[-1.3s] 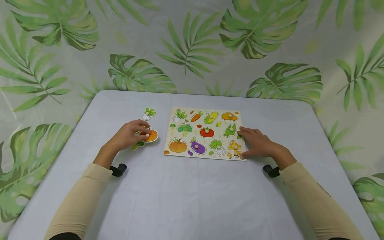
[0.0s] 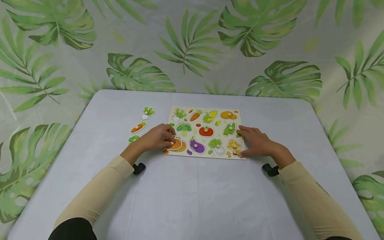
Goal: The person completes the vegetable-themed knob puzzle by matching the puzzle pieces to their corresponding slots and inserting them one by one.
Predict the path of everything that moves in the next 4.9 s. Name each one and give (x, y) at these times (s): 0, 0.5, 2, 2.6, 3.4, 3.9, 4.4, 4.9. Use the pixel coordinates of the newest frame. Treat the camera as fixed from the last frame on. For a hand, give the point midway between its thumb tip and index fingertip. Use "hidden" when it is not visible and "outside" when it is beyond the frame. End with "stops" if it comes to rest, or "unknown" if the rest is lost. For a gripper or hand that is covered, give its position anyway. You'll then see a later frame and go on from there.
white radish puzzle piece: (148, 113) (148, 113) (148, 113) (148, 113) (148, 114) (148, 114) (154, 113) (164, 115)
left hand: (177, 144) (179, 144) (167, 129) (150, 113) (150, 114) (151, 113) (156, 113) (167, 115)

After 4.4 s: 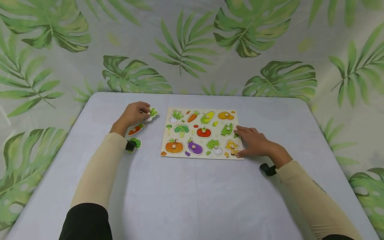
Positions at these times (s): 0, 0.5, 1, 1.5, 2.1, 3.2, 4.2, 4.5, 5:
white radish puzzle piece: (151, 115) (162, 116) (175, 117) stops
left hand: (153, 115) (164, 116) (175, 116) (177, 116) (177, 116) (179, 116) (160, 121) (147, 125) (141, 129)

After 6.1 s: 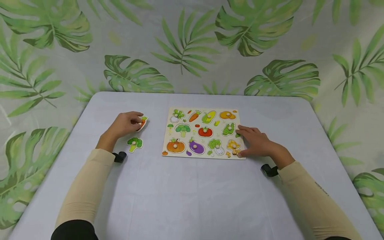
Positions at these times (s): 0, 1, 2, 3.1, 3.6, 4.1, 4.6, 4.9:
orange carrot puzzle piece: (142, 123) (173, 115) (189, 116) (194, 117) stops
left hand: (144, 125) (177, 117) (193, 116) (197, 117) (198, 117) (187, 114) (155, 131) (143, 138)

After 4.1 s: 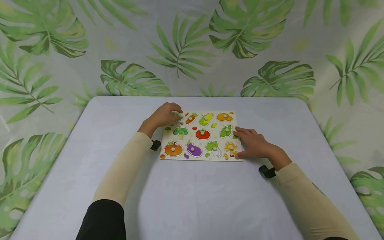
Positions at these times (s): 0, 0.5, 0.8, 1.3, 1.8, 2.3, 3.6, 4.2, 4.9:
green broccoli puzzle piece: (132, 148) (132, 148) (132, 148) (134, 148) (133, 148) (139, 143) (174, 126) (179, 129) (180, 131)
left hand: (184, 116) (152, 134) (140, 141) (137, 146) (137, 145) (142, 141) (177, 126) (181, 129) (182, 130)

